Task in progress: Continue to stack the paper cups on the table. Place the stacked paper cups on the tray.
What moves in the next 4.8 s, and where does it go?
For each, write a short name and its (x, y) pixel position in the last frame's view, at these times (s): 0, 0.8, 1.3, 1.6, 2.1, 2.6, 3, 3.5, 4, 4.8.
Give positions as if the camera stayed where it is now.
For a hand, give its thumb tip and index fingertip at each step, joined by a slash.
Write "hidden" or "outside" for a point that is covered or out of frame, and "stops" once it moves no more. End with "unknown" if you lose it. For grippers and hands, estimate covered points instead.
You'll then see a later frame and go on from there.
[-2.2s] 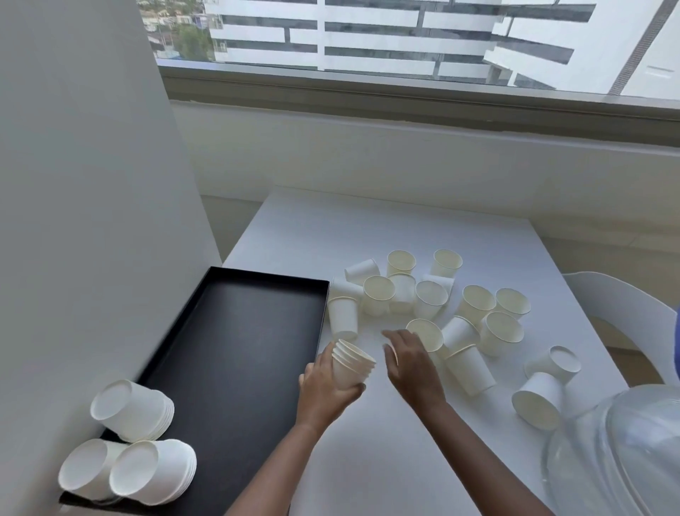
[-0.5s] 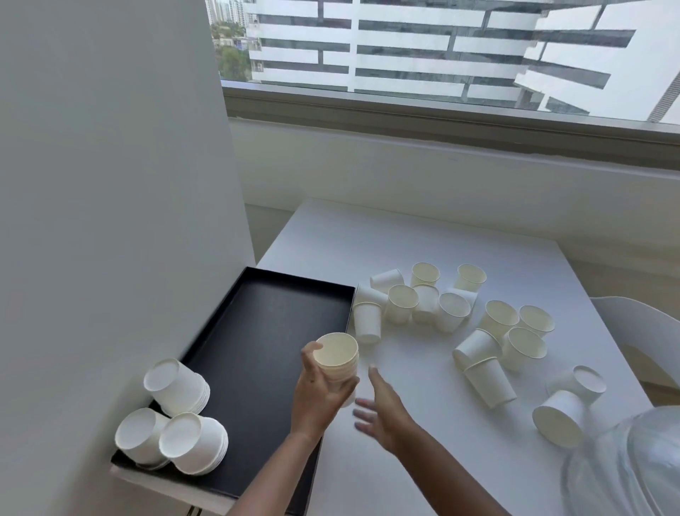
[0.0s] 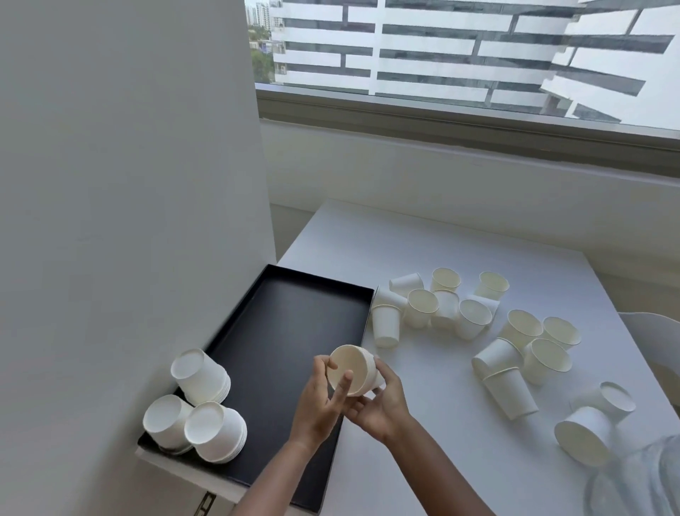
stack of white paper cups: (355, 371) (291, 376) (252, 381) (239, 377) stops
white paper cup: (511, 393) (511, 393) (511, 393) (511, 393) (511, 393) (511, 393) (511, 393) (504, 384) (474, 403) (437, 362)
left hand: (352, 376)/(339, 370) (209, 355)/(211, 339) (207, 362)/(209, 345) (221, 366)/(209, 345) (248, 367)/(240, 345) (358, 387)/(345, 351) (401, 397)/(386, 361) (415, 377)/(405, 347) (451, 380)/(433, 348) (457, 372)/(436, 350)
right hand: (366, 357)/(351, 375) (279, 371)/(302, 367) (238, 391)/(259, 362) (223, 394)/(242, 362) (294, 387)/(296, 355) (416, 410)/(419, 386) (486, 421)/(484, 398) (498, 398)/(527, 376) (454, 412)/(496, 397) (510, 357)/(523, 352)

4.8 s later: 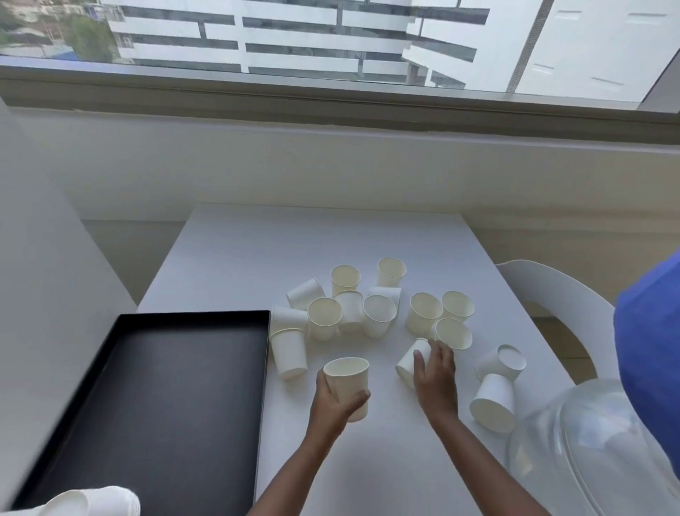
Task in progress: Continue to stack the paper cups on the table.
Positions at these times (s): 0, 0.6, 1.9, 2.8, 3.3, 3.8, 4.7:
white paper cup: (348, 387) (343, 387) (353, 397) (354, 394) (370, 406) (364, 398) (362, 396)
white paper cup: (414, 362) (388, 363) (358, 388) (359, 387) hidden hidden hidden
white paper cup: (493, 402) (493, 402) (497, 388) (392, 378) (375, 392) (370, 388) hidden
white paper cup: (453, 335) (453, 335) (453, 335) (453, 335) (453, 335) (449, 335) (369, 370)
left hand: (369, 396)/(345, 372) (352, 405)/(331, 360) (363, 416)/(344, 369) (359, 414)/(345, 365) (383, 425)/(369, 373) (375, 415)/(356, 367) (371, 413)/(355, 366)
right hand: (418, 353)/(429, 342) (407, 359)/(401, 344) (463, 400)/(488, 383) (408, 380)/(398, 363) (375, 381)/(382, 360) (444, 353)/(447, 334) (385, 373)/(374, 359)

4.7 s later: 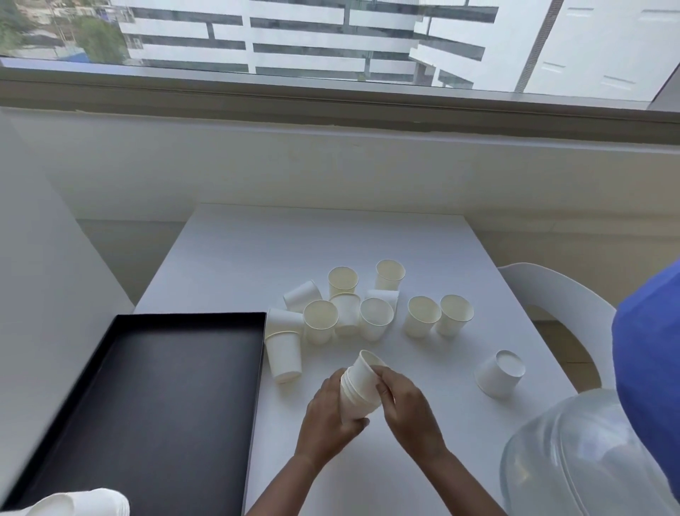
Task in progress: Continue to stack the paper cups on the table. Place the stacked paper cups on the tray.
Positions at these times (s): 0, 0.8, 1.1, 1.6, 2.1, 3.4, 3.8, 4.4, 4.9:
white paper cup: (356, 401) (352, 400) (348, 398) (327, 358) (323, 365) (176, 475) (139, 515) (147, 515) (147, 515)
white paper cup: (364, 375) (360, 387) (354, 386) (327, 344) (312, 356) hidden hidden hidden hidden
white paper cup: (500, 373) (500, 373) (488, 379) (386, 384) (341, 386) (180, 444) (130, 507) (134, 512) (134, 512)
left hand: (365, 418)/(349, 370) (360, 422)/(341, 373) (356, 421)/(335, 371) (352, 371)/(306, 336) (342, 378)/(306, 363) (90, 442)/(101, 465) (84, 472)/(94, 456) (121, 429)/(121, 426) (239, 390)/(232, 366)
right hand: (379, 379)/(368, 363) (480, 367)/(498, 347) (483, 368)/(495, 356) (405, 375)/(399, 375) (347, 376)/(334, 382) (155, 493)/(186, 433) outside/(133, 483) (205, 484)/(183, 445) (274, 365)/(303, 344)

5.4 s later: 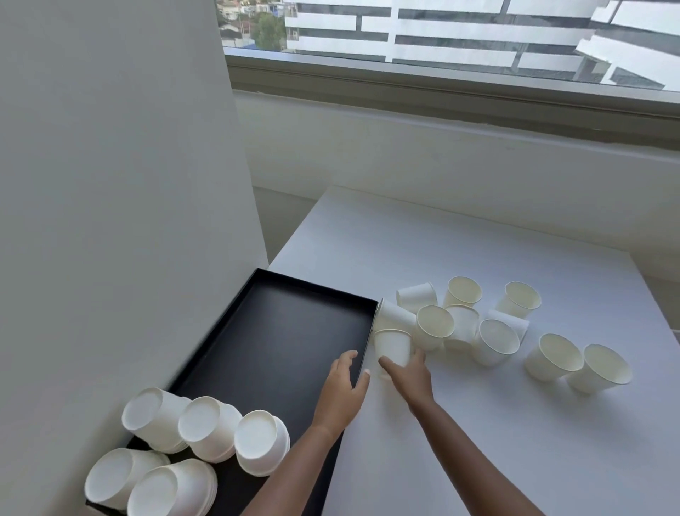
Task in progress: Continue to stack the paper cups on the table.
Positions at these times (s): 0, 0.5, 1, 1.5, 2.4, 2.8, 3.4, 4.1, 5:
white paper cup: (392, 350) (376, 371) (364, 376) (376, 373) (372, 361) (369, 358) (394, 358) (385, 358) (387, 361)
white paper cup: (432, 328) (432, 328) (433, 324) (414, 323) (372, 344) (369, 342) (392, 348) hidden hidden
white paper cup: (395, 317) (395, 317) (395, 317) (395, 317) (386, 319) (402, 339) (414, 318) (386, 341) (388, 340)
white paper cup: (416, 297) (416, 297) (416, 297) (416, 297) (416, 297) (416, 297) (416, 297) (416, 297) (407, 308)
left hand: (367, 368)/(357, 349) (388, 363)/(353, 345) (379, 370)/(344, 348) (392, 379)/(357, 342) (389, 370)/(350, 330) (386, 370)/(345, 329) (412, 368)/(369, 323) (401, 371)/(361, 324) (404, 369)/(363, 322)
right hand: (381, 359)/(407, 352) (370, 392)/(397, 357) (435, 337)/(431, 330) (425, 326)/(421, 322) (390, 328)/(384, 298) (403, 349)/(397, 322) (397, 326)/(425, 303) (429, 315)/(440, 297) (431, 306)/(418, 285)

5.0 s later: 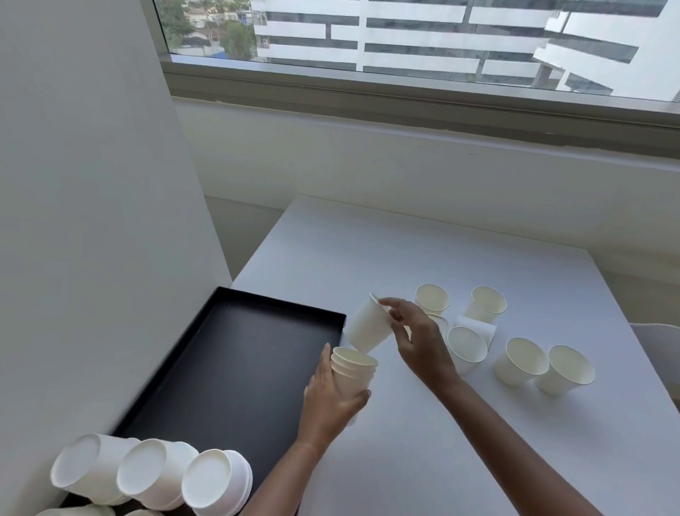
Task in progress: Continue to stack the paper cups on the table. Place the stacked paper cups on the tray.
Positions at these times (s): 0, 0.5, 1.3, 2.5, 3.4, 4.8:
white paper cup: (352, 382) (363, 383) (366, 387) (360, 383) (313, 452) outside
white paper cup: (371, 323) (366, 361) (372, 366) hidden hidden hidden
white paper cup: (465, 349) (465, 349) (450, 348) (360, 369) hidden hidden
left hand: (370, 388)/(328, 340) (387, 391)/(347, 345) (383, 397)/(345, 347) (385, 395)/(347, 367) (202, 457)/(243, 431) (188, 508)/(206, 465)
right hand: (395, 320)/(381, 299) (382, 360)/(366, 353) (465, 356)/(455, 336) (400, 371)/(392, 368) (285, 469)/(303, 427) outside/(196, 502)

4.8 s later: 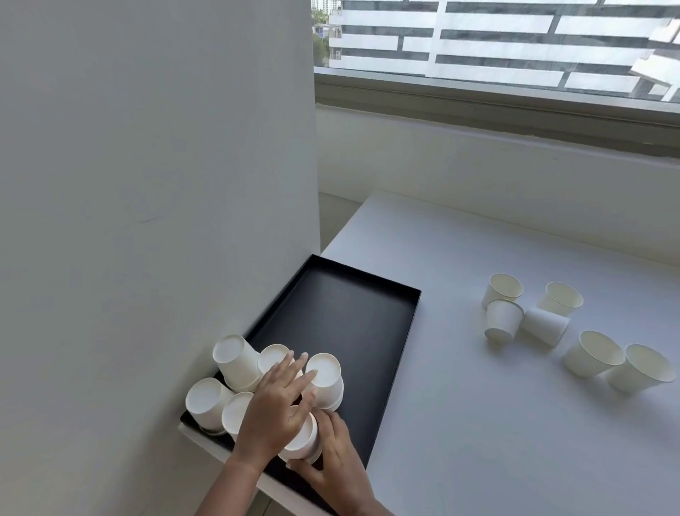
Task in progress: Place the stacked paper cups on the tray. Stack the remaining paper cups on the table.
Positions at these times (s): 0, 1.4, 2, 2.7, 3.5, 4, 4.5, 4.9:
white paper cup: (504, 321) (504, 321) (498, 316) (487, 335) (491, 336) (505, 344) (501, 345) (498, 344)
white paper cup: (593, 354) (593, 354) (593, 354) (593, 354) (575, 351) (517, 328) (506, 336) (503, 335)
left hand: (316, 388)/(318, 371) (474, 349)/(461, 317) (466, 333)/(455, 307) (512, 342)/(483, 330) (505, 356)/(482, 319) (519, 362)/(510, 324) (510, 364)/(495, 320) (507, 363)/(492, 321)
right hand: (283, 459)/(307, 399) (515, 339)/(534, 344) (489, 321)/(524, 325) (479, 352)/(503, 334) (582, 358)/(576, 346) (524, 331)/(516, 324) (604, 354)/(601, 339) (648, 379)/(633, 369)

